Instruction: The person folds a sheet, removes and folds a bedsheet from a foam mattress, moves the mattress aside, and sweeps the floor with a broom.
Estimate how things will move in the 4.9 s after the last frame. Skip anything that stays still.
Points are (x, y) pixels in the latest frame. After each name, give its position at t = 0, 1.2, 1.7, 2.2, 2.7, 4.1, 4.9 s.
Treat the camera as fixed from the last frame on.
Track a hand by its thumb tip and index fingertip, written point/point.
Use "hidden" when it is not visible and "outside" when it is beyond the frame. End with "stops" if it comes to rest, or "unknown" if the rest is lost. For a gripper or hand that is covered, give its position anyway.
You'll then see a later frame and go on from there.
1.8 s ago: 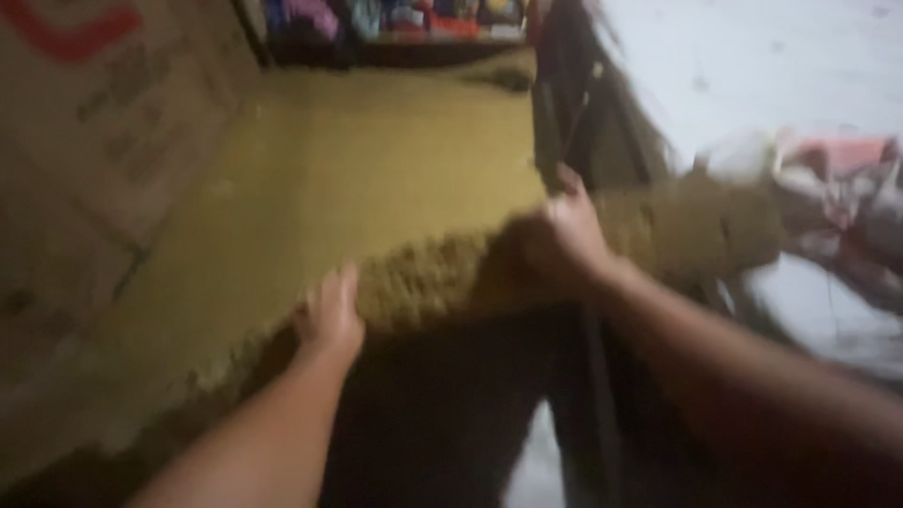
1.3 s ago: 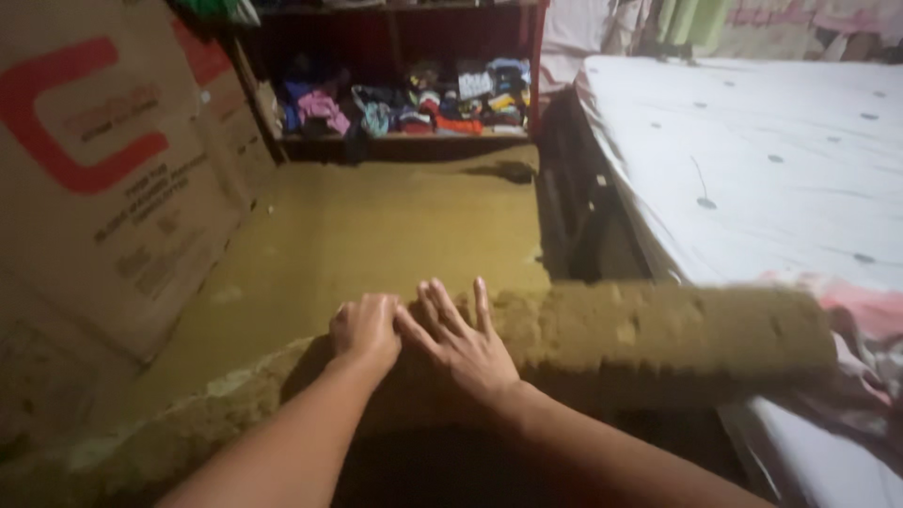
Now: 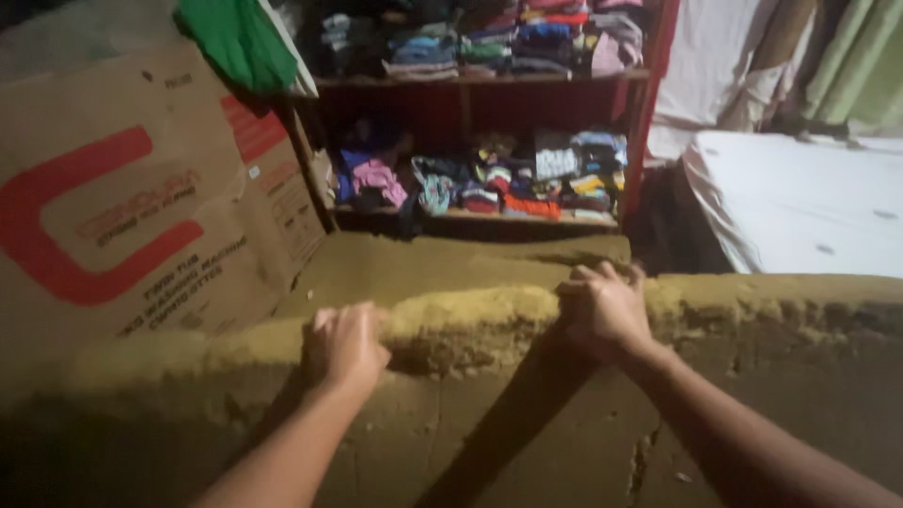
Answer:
yellow foam mattress: (451, 381) (476, 209) (476, 216) (490, 209) stops
left hand: (371, 355)/(382, 321) (446, 168)/(449, 152) (473, 186)/(466, 146) (477, 196)/(466, 163) (479, 210)/(469, 180) (567, 248)/(571, 210) (646, 296)/(657, 248)
right hand: (572, 325)/(561, 300) (540, 206)/(545, 145) (520, 220)/(527, 167) (544, 223)/(557, 179) (550, 231)/(570, 193) (693, 317)/(758, 287) (797, 407)/(897, 383)

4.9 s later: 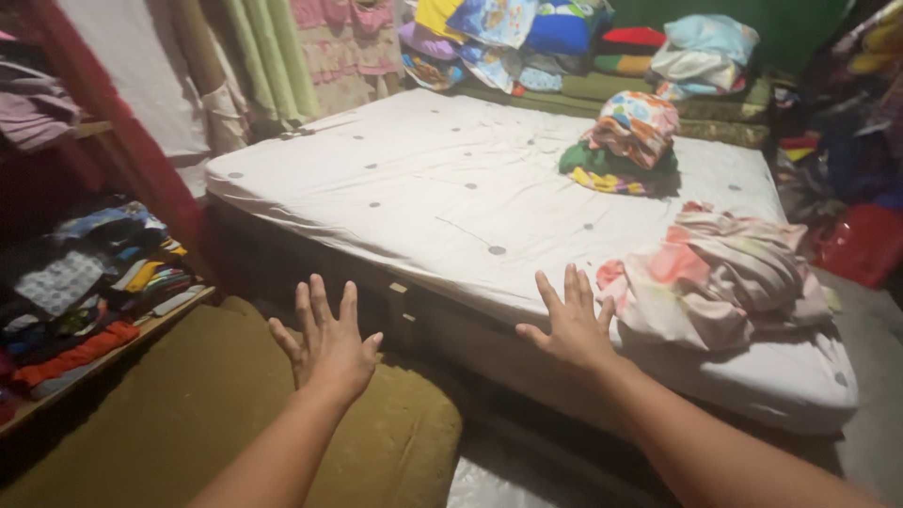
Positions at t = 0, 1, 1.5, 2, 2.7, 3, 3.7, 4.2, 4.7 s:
left hand: (378, 340)/(346, 286) (565, 396)/(554, 324) outside/(871, 452) outside outside outside outside unknown
right hand: (520, 333)/(541, 276) (711, 472)/(770, 412) outside unknown

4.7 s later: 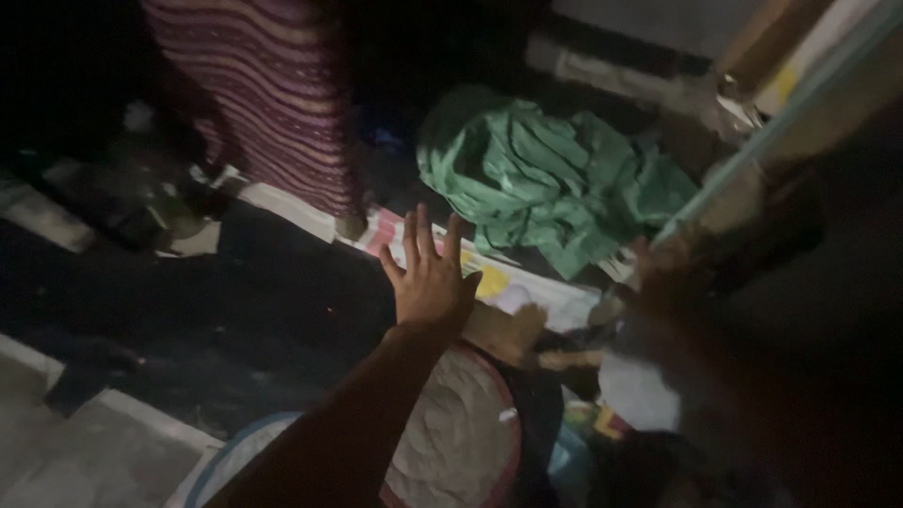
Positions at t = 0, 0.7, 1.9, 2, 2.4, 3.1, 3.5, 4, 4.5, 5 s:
wooden-handled broom: (586, 358) (606, 354) (577, 351) (560, 347) (376, 320) outside outside outside hidden hidden
left hand: (480, 278)/(452, 217) (553, 269)/(538, 208) (603, 292)/(596, 235) (582, 291)/(571, 235) (433, 306)/(406, 243) outside unknown
right hand: (616, 287)/(638, 245) (711, 330)/(716, 297) (695, 338)/(701, 327) (681, 328)/(688, 318) (528, 314)/(532, 299) outside outside unknown

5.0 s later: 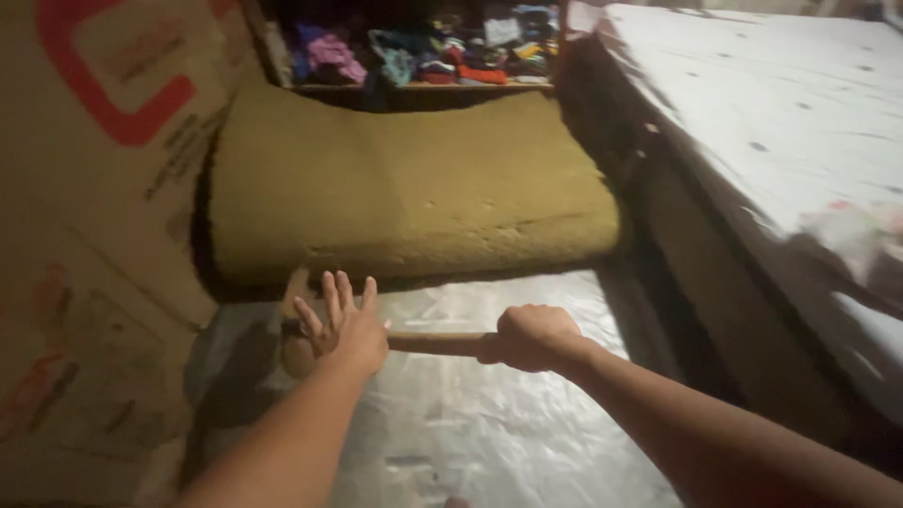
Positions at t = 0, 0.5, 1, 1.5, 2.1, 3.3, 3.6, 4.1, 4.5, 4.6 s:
wooden-handled broom: (409, 341) (317, 311) (305, 297) (353, 306) (471, 376) (428, 396) (467, 428) (496, 403) (530, 449) (533, 448)
left hand: (385, 326)/(368, 277) (306, 298)/(286, 263) (283, 281)/(268, 254) (321, 288)/(319, 255) (379, 316)/(383, 277) (391, 357)/(400, 310) (387, 356)/(398, 310) (456, 380)/(470, 330) (460, 359)/(476, 315) (461, 355)/(478, 312)
right hand: (483, 355)/(510, 355) (378, 312)/(407, 309) (328, 295)/(379, 304) (400, 334)/(431, 348) (511, 438)/(538, 467) (452, 452)/(485, 474) (490, 499)/outside (511, 446)/(523, 485) outside outside

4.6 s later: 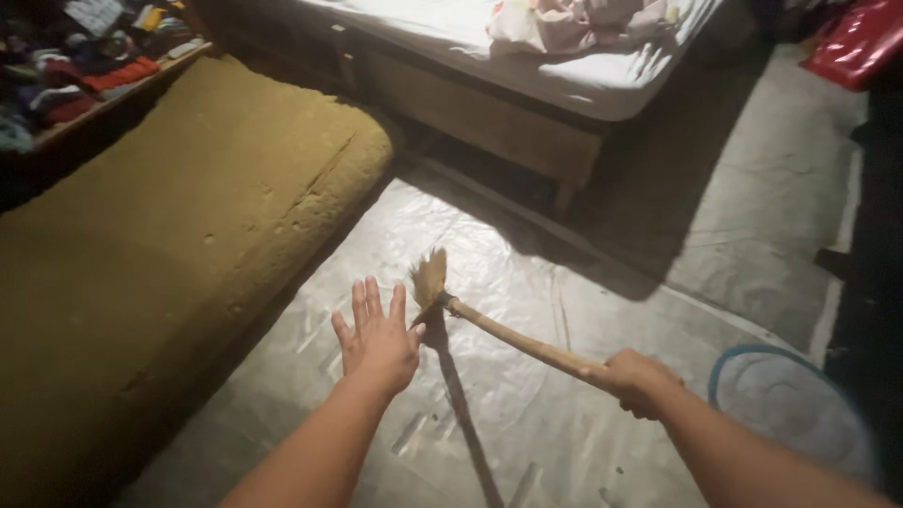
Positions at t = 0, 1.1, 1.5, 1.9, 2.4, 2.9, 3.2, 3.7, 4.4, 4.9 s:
wooden-handled broom: (515, 337) (493, 329) (453, 332) (573, 404) (483, 426) (585, 428) (509, 404) (561, 388) (380, 248) (493, 252)
left hand: (420, 330)/(397, 285) (385, 298)/(376, 252) (416, 304)/(410, 256) (438, 346)/(432, 293) (443, 387)/(435, 327) (433, 397)/(423, 340) (443, 385)/(433, 328) (441, 359)/(433, 304) (352, 247)/(345, 203) (381, 231)/(379, 192)
right hand: (585, 375)/(609, 392) (547, 378)/(571, 385) (487, 369)/(513, 373) (620, 471)/(660, 485) (527, 476)/(553, 474) (641, 501)/outside (559, 457)/(588, 460) (612, 445)/(646, 455) (414, 282)/(437, 287) (516, 295)/(538, 313)

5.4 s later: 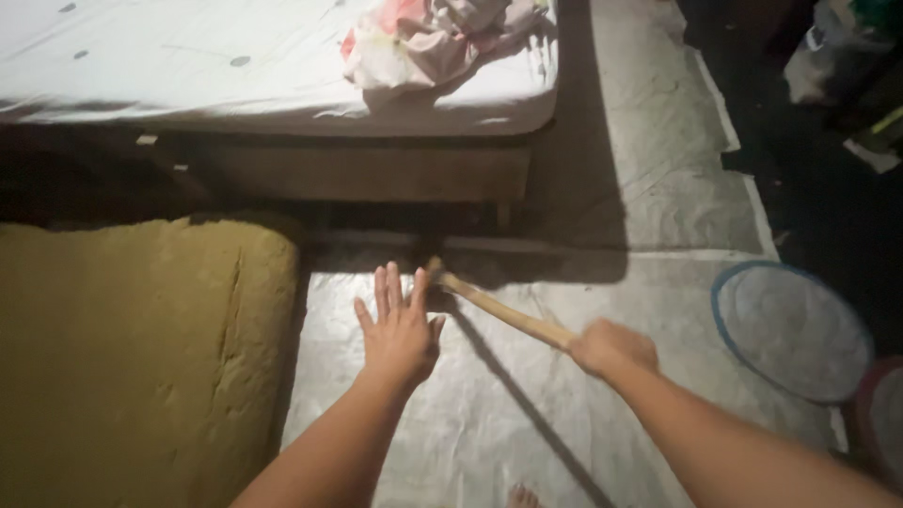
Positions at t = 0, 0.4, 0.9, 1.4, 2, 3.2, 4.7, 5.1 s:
wooden-handled broom: (505, 312) (456, 279) (488, 240) (481, 265) (396, 292) (610, 481) outside outside
left hand: (441, 318)/(417, 270) (421, 280)/(405, 237) (363, 255)/(359, 212) (376, 254)/(378, 211) (385, 264)/(387, 216) (457, 388)/(461, 324) (385, 432)/(394, 366) (368, 466)/(383, 398)
right hand: (563, 343)/(586, 349) (507, 319)/(529, 320) (502, 276)/(524, 292) (502, 307)/(521, 327) (430, 327)/(456, 336) outside outside outside

